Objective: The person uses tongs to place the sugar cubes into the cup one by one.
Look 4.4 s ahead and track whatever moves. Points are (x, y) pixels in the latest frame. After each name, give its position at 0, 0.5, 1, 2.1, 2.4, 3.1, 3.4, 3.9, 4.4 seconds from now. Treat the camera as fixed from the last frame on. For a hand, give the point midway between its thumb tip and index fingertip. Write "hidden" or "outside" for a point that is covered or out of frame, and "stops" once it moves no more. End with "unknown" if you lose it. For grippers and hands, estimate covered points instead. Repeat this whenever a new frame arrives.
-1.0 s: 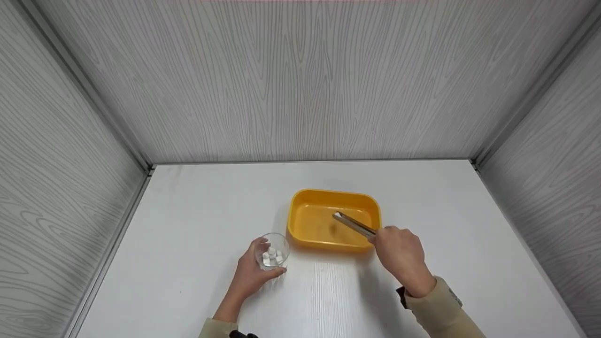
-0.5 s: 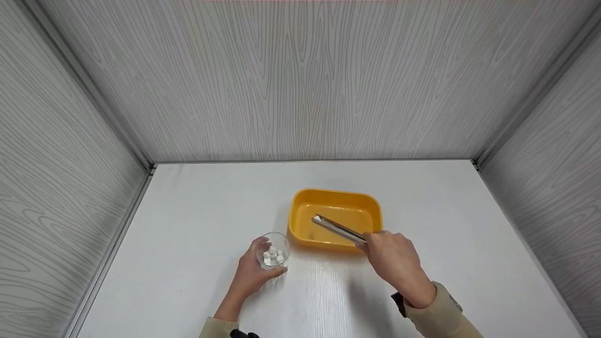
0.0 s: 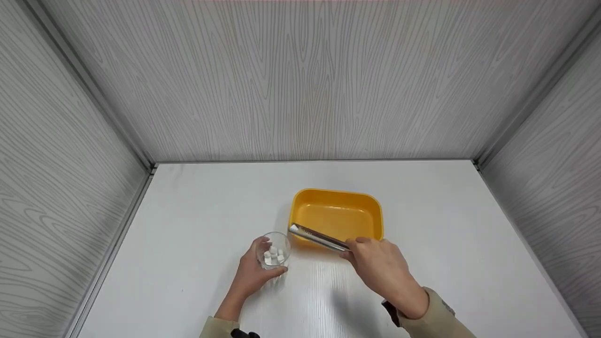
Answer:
metal tongs: (323, 239) (311, 244) (321, 237) (385, 202) (401, 205) (404, 215) (401, 215) (400, 219) (398, 224)
right hand: (342, 251) (331, 255) (338, 246) (393, 214) (407, 217) (411, 228) (408, 228) (407, 232) (406, 241)

